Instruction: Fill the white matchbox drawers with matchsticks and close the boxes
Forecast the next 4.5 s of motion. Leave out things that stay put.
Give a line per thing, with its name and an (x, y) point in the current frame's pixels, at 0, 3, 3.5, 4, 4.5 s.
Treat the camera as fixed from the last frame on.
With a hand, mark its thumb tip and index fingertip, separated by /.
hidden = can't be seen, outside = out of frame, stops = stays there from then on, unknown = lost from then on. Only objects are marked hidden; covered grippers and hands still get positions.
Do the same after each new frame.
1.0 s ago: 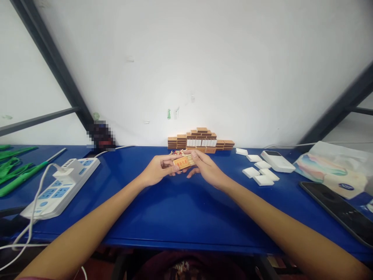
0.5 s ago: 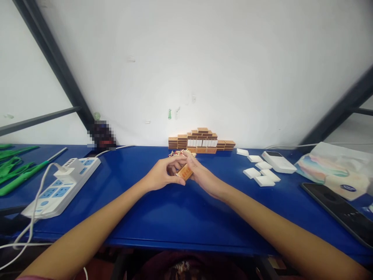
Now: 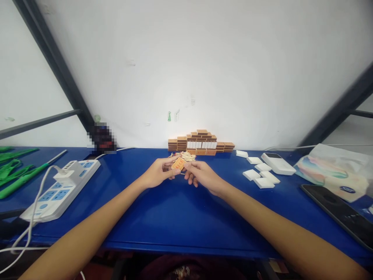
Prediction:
orange matchbox: (179, 164) (172, 138) stops
white matchbox drawer: (251, 174) (251, 174) (251, 169) (196, 178) (185, 184)
left hand: (181, 171)/(183, 155) (168, 147)/(164, 145) (172, 164)/(173, 163) (188, 182)/(186, 173) (182, 192)/(180, 181)
right hand: (182, 164)/(185, 172) (238, 148)/(226, 143) (247, 176)/(252, 171) (195, 173)/(196, 175) (197, 166)/(199, 167)

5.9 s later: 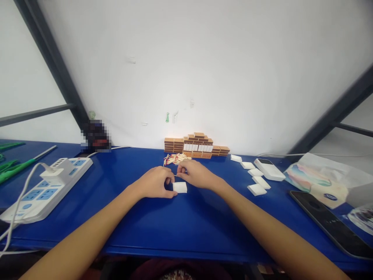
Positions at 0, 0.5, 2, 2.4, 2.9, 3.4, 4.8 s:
white matchbox drawer: (180, 187) (179, 183) (176, 175) (178, 178) stops
left hand: (175, 195)/(173, 187) (176, 190)/(172, 184) (174, 180)/(170, 176) (175, 183)/(172, 178) stops
right hand: (178, 176)/(179, 177) (179, 167)/(179, 169) (183, 170)/(184, 172) (187, 167)/(187, 167) (186, 167)/(188, 169) (189, 168)/(190, 168) (187, 170)/(188, 171)

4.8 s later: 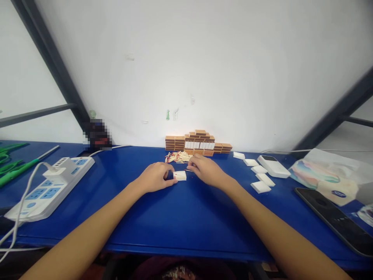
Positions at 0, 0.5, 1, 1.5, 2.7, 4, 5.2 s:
white matchbox drawer: (180, 176) (180, 173) (182, 178) (181, 178) (181, 178) (181, 184) (180, 179)
right hand: (189, 168)/(189, 169) (188, 166)/(189, 168) (191, 163)/(190, 163) (188, 163)/(190, 164) (182, 162)/(185, 165) (177, 167)/(180, 169) (181, 164)/(183, 164)

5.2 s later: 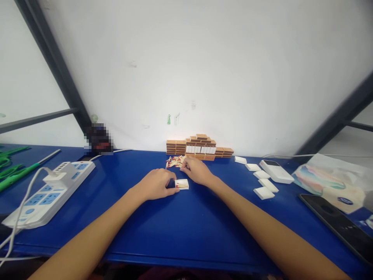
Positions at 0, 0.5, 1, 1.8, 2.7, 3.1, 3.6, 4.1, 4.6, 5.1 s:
white matchbox drawer: (182, 184) (181, 184) (180, 183) (178, 173) (180, 178) (180, 180) (180, 180) (179, 180) (180, 180) (179, 177)
left hand: (178, 189)/(174, 184) (177, 188)/(173, 185) (178, 188)/(174, 184) (176, 178)/(171, 176) (177, 184)/(172, 179) (177, 185)/(172, 181) (177, 185)/(172, 180) (177, 185)/(172, 180) (177, 185)/(172, 181) (176, 182)/(172, 177)
right hand: (182, 168)/(184, 169) (183, 168)/(186, 169) (190, 165)/(188, 164) (182, 166)/(182, 169) (186, 175)/(187, 177) (192, 166)/(190, 167) (188, 166)/(189, 166) (189, 168)/(191, 170) (192, 168)/(193, 172) (184, 171)/(185, 174)

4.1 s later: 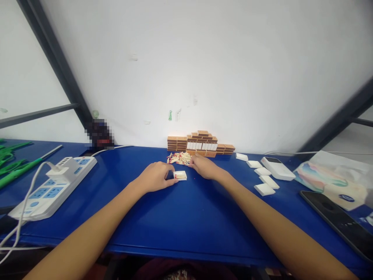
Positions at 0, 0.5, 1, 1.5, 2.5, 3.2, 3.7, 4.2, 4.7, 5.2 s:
red-tipped matchstick: hidden (181, 229) (181, 229) (181, 229) (181, 229) (177, 196) (180, 175) hidden hidden hidden
right hand: (190, 165)/(192, 166) (193, 164)/(194, 168) (185, 167)/(186, 170) (190, 174)/(192, 176) (178, 201)/(181, 201) (180, 198)/(183, 198) (182, 175)/(183, 176) (189, 165)/(190, 167) (188, 165)/(190, 166) (187, 168)/(188, 170)

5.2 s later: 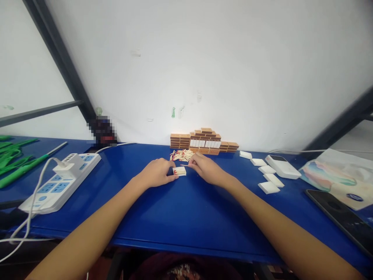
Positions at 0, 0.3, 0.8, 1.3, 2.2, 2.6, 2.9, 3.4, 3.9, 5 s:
white matchbox drawer: (180, 171) (182, 173) (184, 177) (183, 174) (184, 177) (183, 176) (184, 177) stops
left hand: (178, 177)/(174, 171) (179, 179)/(177, 173) (182, 182)/(179, 176) (181, 180)/(177, 175) (183, 182)/(179, 178) (182, 181)/(178, 176) (182, 182)/(179, 176) (183, 183)/(181, 176) stops
right hand: (190, 165)/(191, 167) (189, 169)/(190, 171) (187, 160)/(190, 160) (195, 159)/(196, 161) (187, 175)/(189, 176) (188, 177)/(190, 177) (190, 176)/(191, 179) (190, 164)/(193, 167) (190, 160)/(192, 162) (192, 178)/(193, 179)

